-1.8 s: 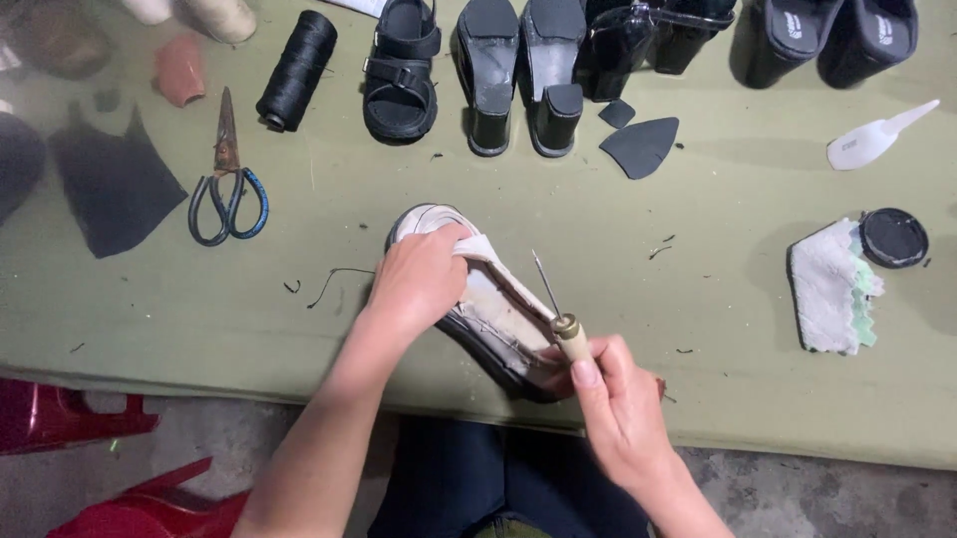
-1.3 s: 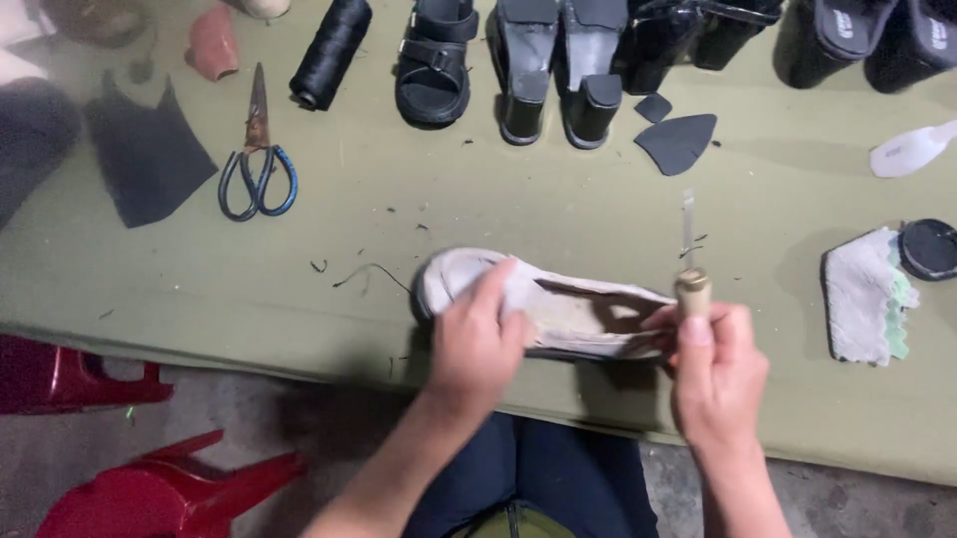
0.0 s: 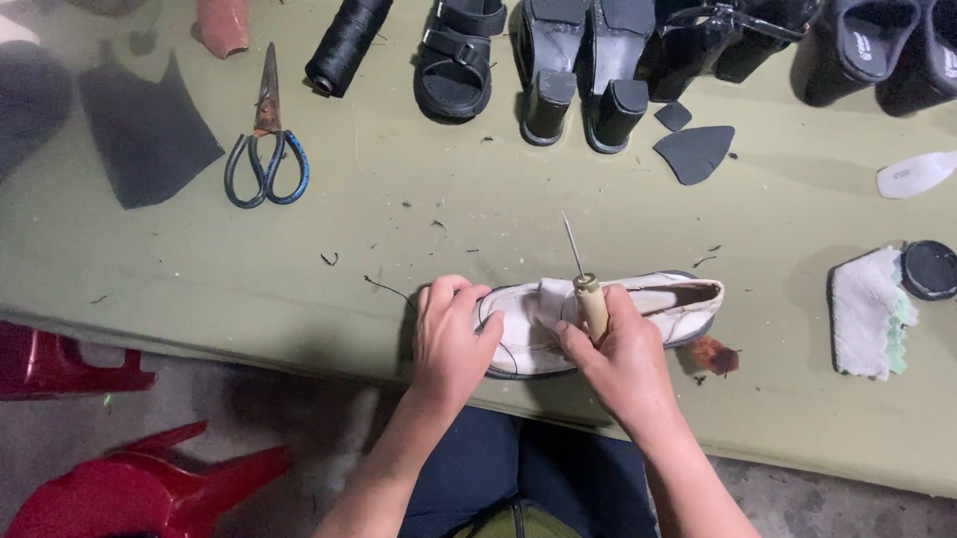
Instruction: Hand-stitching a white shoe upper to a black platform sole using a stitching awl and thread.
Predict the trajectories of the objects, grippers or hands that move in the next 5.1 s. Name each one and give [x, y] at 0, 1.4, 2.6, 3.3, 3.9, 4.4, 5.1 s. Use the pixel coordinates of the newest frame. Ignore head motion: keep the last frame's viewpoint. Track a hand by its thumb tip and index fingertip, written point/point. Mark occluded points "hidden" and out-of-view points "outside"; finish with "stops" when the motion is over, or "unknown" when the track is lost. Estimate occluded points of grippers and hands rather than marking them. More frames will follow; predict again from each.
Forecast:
white loafer with black platform sole: [576, 323] [595, 329] stops
stitching awl with wooden handle: [589, 296] [637, 416] [639, 408] [637, 411] stops
strand of black stitching thread: [486, 326] [497, 338] [484, 347] [492, 345] [460, 347] [473, 338] [486, 333]
left hand: [499, 316]/[485, 293] [511, 350]/[499, 326] [487, 372]/[474, 370] [505, 366]/[505, 349] [446, 361]/[449, 353] [474, 355]/[467, 331] [477, 335]/[478, 331]
right hand: [564, 328]/[592, 327] [594, 394]/[608, 412] stops

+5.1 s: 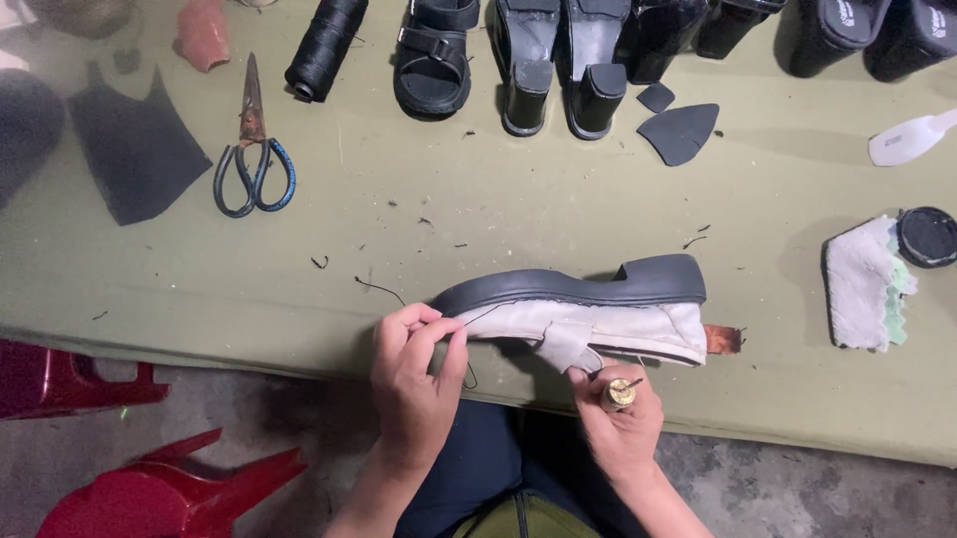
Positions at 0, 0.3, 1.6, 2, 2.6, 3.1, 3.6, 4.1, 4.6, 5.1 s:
white loafer with black platform sole: [576, 311] [577, 311] [571, 323] [575, 325] [574, 323] [570, 331] [569, 331] [564, 315] stops
stitching awl with wooden handle: [619, 393] [618, 393] [613, 398] [605, 400] [612, 400] [612, 406] [613, 408] [632, 422] [613, 401] hidden
strand of black stitching thread: [465, 324] [453, 318] [492, 315] [504, 315] [493, 314] [483, 321] [478, 322] [475, 306] stops
left hand: [457, 327]/[457, 323] [439, 310]/[441, 304] [494, 326]/[510, 318] [496, 332]/[527, 318] [496, 347]/[507, 317] [480, 330]/[496, 320] [477, 333]/[489, 320] [467, 310]/[486, 303] stops
right hand: [577, 376]/[591, 395] [576, 376]/[589, 395] [570, 383]/[584, 398] [571, 385]/[587, 403] [571, 386]/[586, 401] [569, 394]/[585, 407] [570, 396]/[584, 409] [595, 425]/[616, 430] [619, 417]/[616, 399] [574, 384]/[573, 359]

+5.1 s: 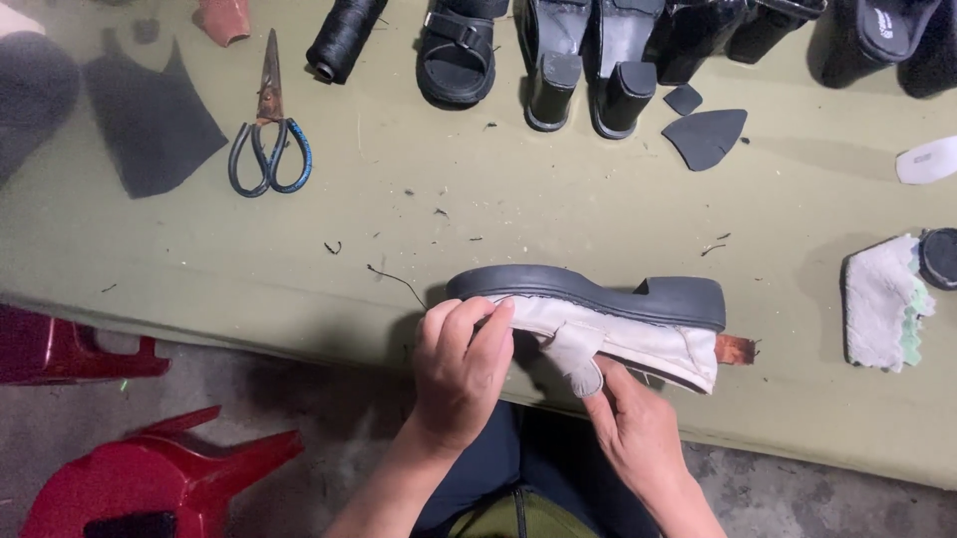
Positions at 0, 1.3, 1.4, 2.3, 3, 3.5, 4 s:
right hand: [587, 388]/[586, 363] [582, 367]/[575, 366] [579, 365]/[576, 368] [576, 374]/[570, 365] [559, 372]/[555, 378] [557, 369]/[549, 371] [553, 367]/[546, 386]

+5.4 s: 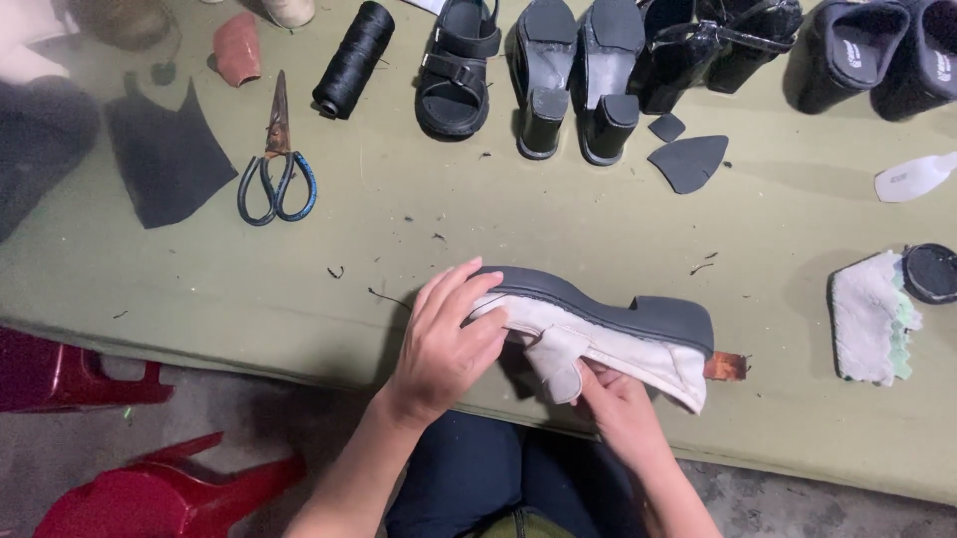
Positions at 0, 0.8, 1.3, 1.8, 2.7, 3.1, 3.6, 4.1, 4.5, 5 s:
white loafer with black platform sole: [580, 332] [579, 317] [578, 316] [579, 314] [580, 309] [579, 298] stops
left hand: [495, 312]/[500, 315] [476, 304]/[500, 302] [474, 305]/[499, 307] [479, 302]/[499, 301] [486, 296]/[497, 299] [479, 295]/[496, 298] [483, 292]/[500, 296] [482, 294]/[498, 295] [482, 299]/[499, 297] [479, 302]/[498, 300]
right hand: [575, 362]/[564, 390] [560, 368]/[546, 360] [563, 369]/[550, 368] [551, 365]/[542, 350] [544, 366]/[548, 344] [546, 356]/[550, 335] [548, 351]/[541, 335] [547, 353]/[543, 333] [545, 357]/[547, 336] [557, 369]/[563, 339]

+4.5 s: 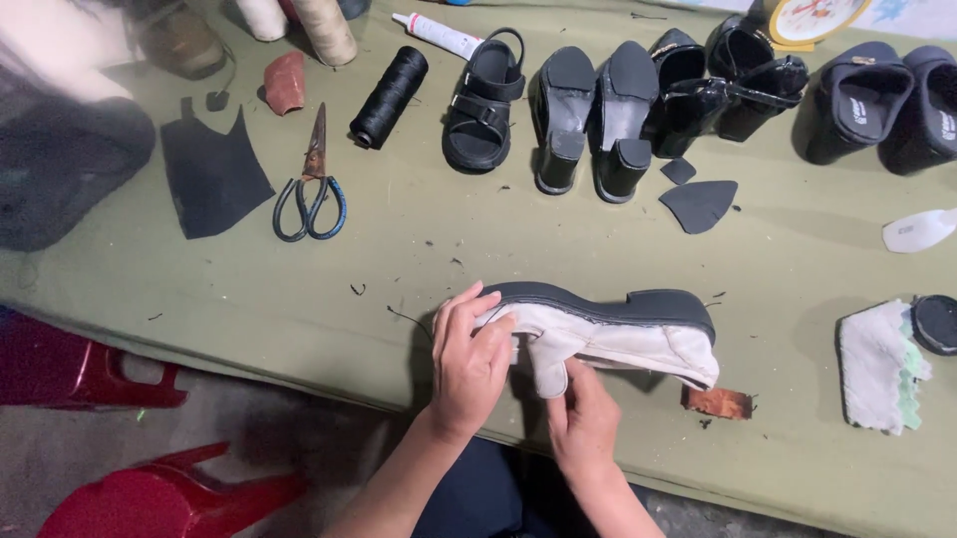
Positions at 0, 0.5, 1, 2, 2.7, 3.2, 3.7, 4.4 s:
strand of black stitching thread: [410, 317] [410, 317] [410, 317] [410, 317] [410, 317] [499, 315] [507, 312] [507, 304]
right hand: [553, 381]/[556, 361] [564, 394]/[571, 364] [580, 382]/[589, 354] [580, 375]/[582, 345] [564, 390]/[568, 361] [556, 395]/[557, 376] [556, 390]/[557, 370] [556, 382]/[562, 357]

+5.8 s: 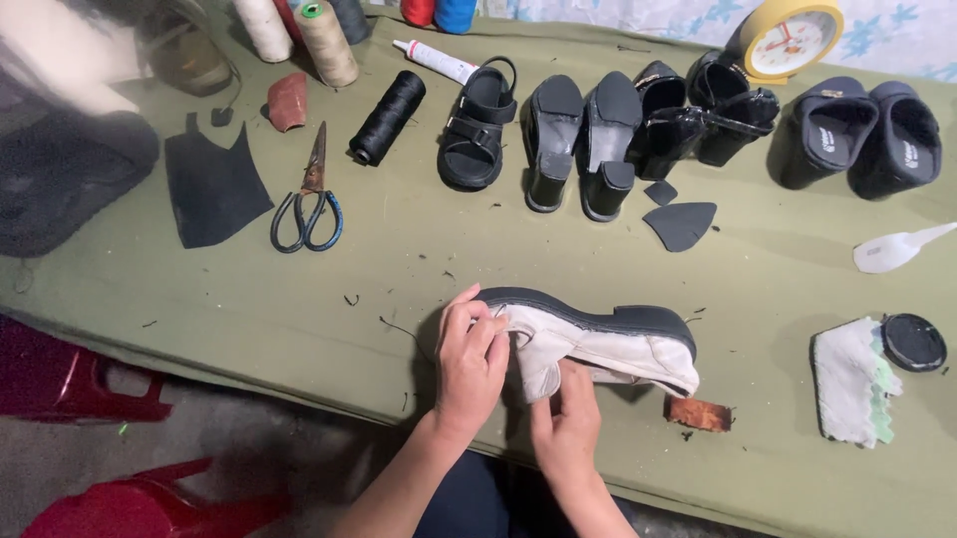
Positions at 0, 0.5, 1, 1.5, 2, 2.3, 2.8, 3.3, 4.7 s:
white loafer with black platform sole: [571, 339] [574, 339] [570, 340] [571, 343] [570, 356] [570, 356] [572, 355] [573, 352] [569, 318]
strand of black stitching thread: [495, 312] [495, 313] [496, 313] [498, 318] [496, 336] [496, 339] [498, 338] [499, 335] [477, 387]
left hand: [491, 322]/[505, 324] [494, 322]/[504, 327] [492, 325]/[503, 328] [498, 326]/[506, 331] [493, 344]/[501, 348] [491, 347]/[505, 350] [495, 346]/[507, 346] [495, 344]/[507, 343] [499, 285]/[506, 283]
right hand: [542, 384]/[543, 369] [545, 385]/[546, 364] [537, 380]/[543, 373] [545, 389]/[546, 376] [551, 403]/[558, 387] [558, 410]/[560, 389] [565, 406]/[565, 390] [570, 402]/[570, 388] [627, 441]/[632, 430]

